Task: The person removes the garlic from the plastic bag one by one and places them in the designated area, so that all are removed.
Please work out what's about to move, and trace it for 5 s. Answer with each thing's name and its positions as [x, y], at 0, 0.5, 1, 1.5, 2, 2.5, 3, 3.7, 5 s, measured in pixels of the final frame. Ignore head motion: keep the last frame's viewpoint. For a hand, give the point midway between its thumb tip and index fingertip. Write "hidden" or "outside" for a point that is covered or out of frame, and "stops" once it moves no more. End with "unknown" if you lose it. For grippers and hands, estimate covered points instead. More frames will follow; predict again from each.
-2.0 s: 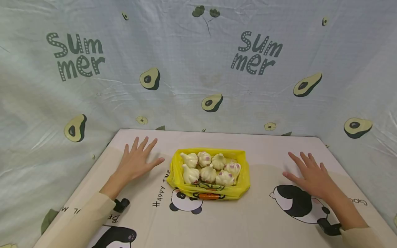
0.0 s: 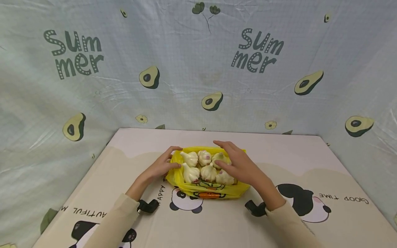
garlic bulb: [233, 168] [233, 168] [233, 168] [233, 168] [233, 168] [233, 168] [237, 161] [239, 149] [249, 139]
right hand: [211, 152] [203, 149] [227, 143] [228, 156] [230, 166] [230, 167] [234, 161] [235, 151] [246, 138]

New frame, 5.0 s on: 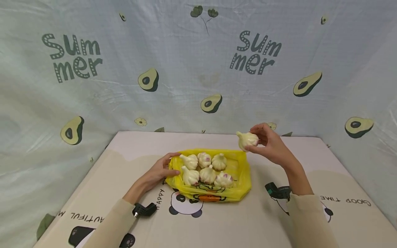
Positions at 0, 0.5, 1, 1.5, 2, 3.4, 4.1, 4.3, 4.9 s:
garlic bulb: [248, 141] [255, 138] [265, 135] [269, 134] [267, 141] [265, 148] stops
right hand: [245, 140] [249, 136] [260, 132] [265, 131] [264, 138] [262, 143] stops

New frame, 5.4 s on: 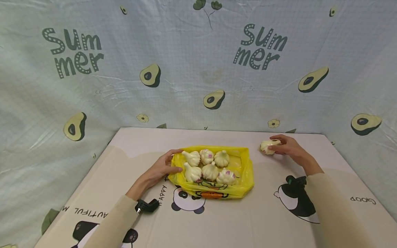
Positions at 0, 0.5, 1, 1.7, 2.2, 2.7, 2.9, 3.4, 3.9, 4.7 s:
garlic bulb: [221, 159] [221, 159] [221, 159] [221, 159] [221, 159] [221, 160] [221, 160] [221, 160] [223, 156] [237, 148]
right hand: [266, 142] [267, 132] [244, 132] [221, 152] [217, 157] [215, 161] [214, 162] [215, 160] [218, 155] [232, 146]

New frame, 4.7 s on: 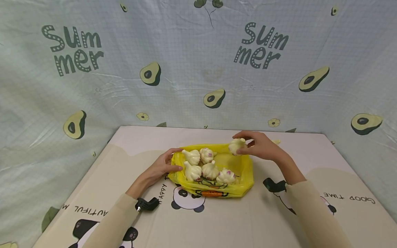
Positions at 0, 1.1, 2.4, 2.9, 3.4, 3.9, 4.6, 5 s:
garlic bulb: [238, 147] [266, 142] [289, 136] [294, 137] [292, 141] [288, 146] stops
right hand: [232, 146] [261, 139] [286, 132] [291, 132] [288, 137] [285, 143] stops

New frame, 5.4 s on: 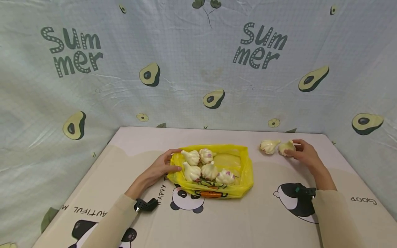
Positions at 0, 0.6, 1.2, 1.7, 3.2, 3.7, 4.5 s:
right hand: [285, 145] [287, 143] [291, 132] [273, 130] [221, 174] [224, 171] [218, 175]

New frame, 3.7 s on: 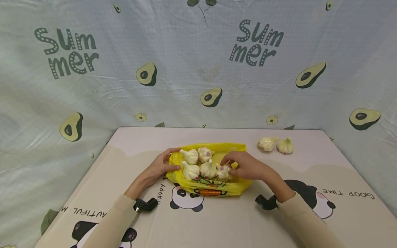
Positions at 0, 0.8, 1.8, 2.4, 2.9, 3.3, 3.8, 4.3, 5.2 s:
garlic bulb: [225, 173] [224, 171] [225, 154] [230, 150] [243, 141] [261, 131] [284, 126] [300, 125] [306, 140]
right hand: [222, 169] [216, 173] [218, 158] [224, 145] [237, 138] [255, 126] [280, 122] [295, 121] [303, 138]

